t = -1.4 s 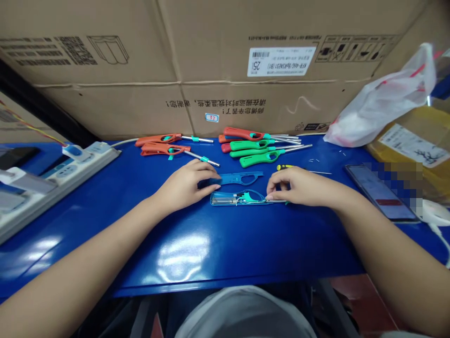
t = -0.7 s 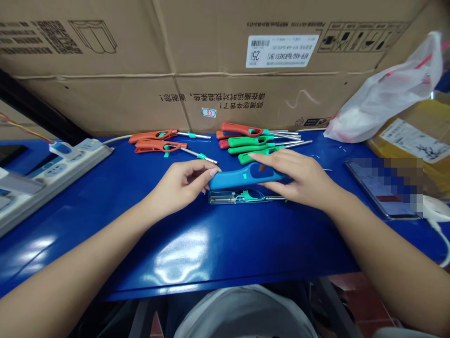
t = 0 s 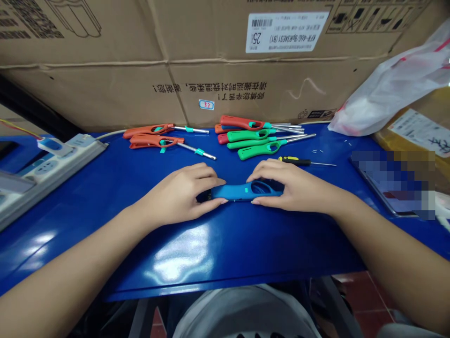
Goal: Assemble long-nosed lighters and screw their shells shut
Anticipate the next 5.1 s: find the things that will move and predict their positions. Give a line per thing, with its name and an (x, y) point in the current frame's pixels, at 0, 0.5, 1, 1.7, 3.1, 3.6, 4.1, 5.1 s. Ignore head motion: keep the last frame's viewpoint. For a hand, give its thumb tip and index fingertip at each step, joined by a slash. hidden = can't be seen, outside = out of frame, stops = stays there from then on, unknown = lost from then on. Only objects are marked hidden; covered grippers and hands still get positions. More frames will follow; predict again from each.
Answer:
blue long-nosed lighter body: (240, 195) (236, 196) (236, 197) (239, 193) (237, 193) (230, 183) (234, 187) (232, 181)
left hand: (225, 200)/(229, 187) (220, 201)/(222, 191) (220, 204)/(223, 192) (232, 200)/(225, 198) (237, 188)/(229, 208) (228, 183)/(219, 200) (232, 188)/(227, 201) (231, 183)/(222, 204)
right hand: (254, 202)/(248, 187) (250, 200)/(242, 188) (247, 202)/(241, 188) (251, 194)/(251, 195) (259, 192)/(245, 184) (271, 179)/(261, 161) (264, 180)/(256, 175) (265, 177)/(259, 174)

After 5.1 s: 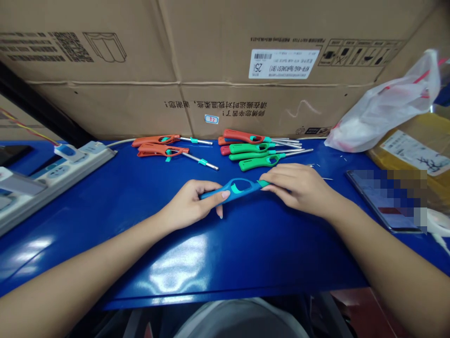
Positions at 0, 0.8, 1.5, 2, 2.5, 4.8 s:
blue long-nosed lighter body: (233, 191) (232, 196) (239, 175) (239, 167) (244, 161) (252, 201)
left hand: (232, 193)/(222, 213) (232, 201)/(218, 217) (221, 187)/(219, 177) (216, 182)/(216, 161) (176, 160)/(179, 144) (226, 214)/(235, 199)
right hand: (265, 188)/(259, 185) (257, 197)/(253, 195) (263, 174)/(260, 172) (266, 167)/(261, 164) (267, 155)/(264, 155) unknown

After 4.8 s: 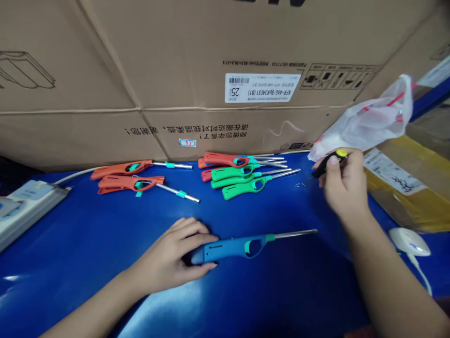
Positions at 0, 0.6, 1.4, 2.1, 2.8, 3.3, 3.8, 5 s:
blue long-nosed lighter body: (240, 247) (246, 247) (244, 257) (246, 256) (245, 259) (245, 259) (245, 259) (237, 250)
black and yellow screwdriver: hidden (338, 169) (263, 207) (261, 211) (264, 205) (264, 210) (272, 219) (254, 248)
tiny metal screw: hidden hidden (221, 247) (220, 250) (211, 235) (211, 231) (210, 245) (209, 284)
left hand: (212, 262)/(221, 243) (220, 264)/(225, 241) (226, 256)/(229, 239) (227, 254)/(226, 248) (211, 239)/(216, 236) (211, 235)/(215, 232) (215, 240)/(216, 224) (227, 265)/(230, 246)

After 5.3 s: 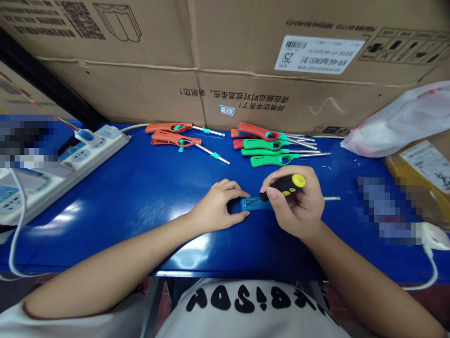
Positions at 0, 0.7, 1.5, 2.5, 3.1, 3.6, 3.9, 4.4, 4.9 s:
black and yellow screwdriver: (281, 187) (265, 182) (270, 181) (274, 184) (273, 188) (273, 183) (275, 191) (266, 187) (265, 197)
right hand: (266, 190)/(274, 178) (249, 193)/(249, 171) (258, 184)/(255, 164) (256, 189)/(253, 176) (266, 187)/(253, 180) (261, 187)/(257, 177) (259, 192)/(256, 186) (265, 187)/(251, 177) (264, 201)/(250, 194)

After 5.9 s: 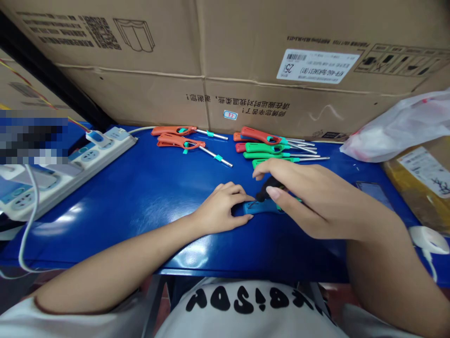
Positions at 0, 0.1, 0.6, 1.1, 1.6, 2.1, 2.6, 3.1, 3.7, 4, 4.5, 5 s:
blue long-nosed lighter body: (261, 207) (259, 207) (250, 208) (259, 206) (250, 208) (258, 208) (255, 207) (259, 206) (245, 207) (254, 207) (247, 208) (264, 202)
black and yellow screwdriver: (268, 189) (267, 192) (265, 196) (263, 194) (268, 196) (266, 190) (263, 186) (263, 188) (264, 193) (267, 193) (266, 192) (295, 165)
left hand: (252, 217)/(255, 203) (252, 217)/(255, 203) (251, 216)/(254, 205) (252, 217)/(255, 203) (251, 216)/(254, 204) (252, 217)/(255, 203) (251, 216)/(253, 203) (251, 215)/(253, 204) (250, 215)/(251, 205) (251, 215)/(253, 203) (250, 214)/(251, 204) (243, 212)/(247, 199)
right hand: (263, 192)/(257, 185) (262, 193)/(257, 189) (256, 203)/(259, 195) (267, 193)/(252, 190) (259, 202)/(253, 193) (261, 193)/(258, 187) (257, 191)/(253, 182) (261, 198)/(242, 173) (252, 204)/(252, 190) (265, 203)/(247, 190) (251, 204)/(256, 190) (291, 171)/(290, 163)

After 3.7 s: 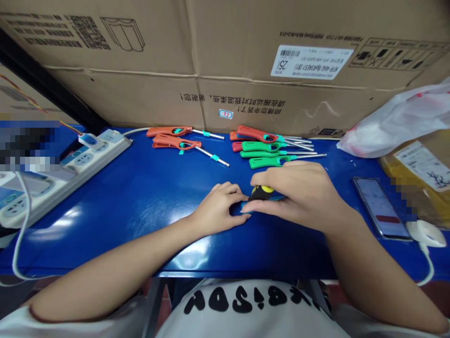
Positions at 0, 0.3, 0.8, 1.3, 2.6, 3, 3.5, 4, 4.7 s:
blue long-nosed lighter body: (244, 207) (253, 207) (246, 208) (263, 202) (266, 145) stops
black and yellow screwdriver: (262, 192) (264, 192) (263, 192) (292, 164) (279, 179) (279, 177) (283, 175) stops
orange long-nosed lighter body: (177, 144) (177, 144) (177, 144) (177, 144) (177, 144) (177, 144) (181, 147) (249, 200) (253, 197)
orange lighter shell half: (169, 139) (169, 139) (169, 139) (169, 139) (169, 139) (169, 139) (168, 139) (231, 185) (251, 187)
left hand: (249, 214)/(250, 205) (250, 214)/(251, 203) (249, 213)/(250, 204) (241, 211)/(246, 199) (254, 149)/(253, 144) (250, 155)/(252, 144) (208, 163)/(214, 161) (264, 225)/(282, 208) (239, 191)/(242, 183)
right hand: (249, 204)/(249, 189) (262, 203)/(243, 190) (248, 204)/(253, 189) (288, 169)/(287, 162) (284, 184)/(278, 180) (278, 185)/(276, 177) (285, 179)/(281, 175) (282, 178)/(278, 173) (272, 191)/(268, 193)

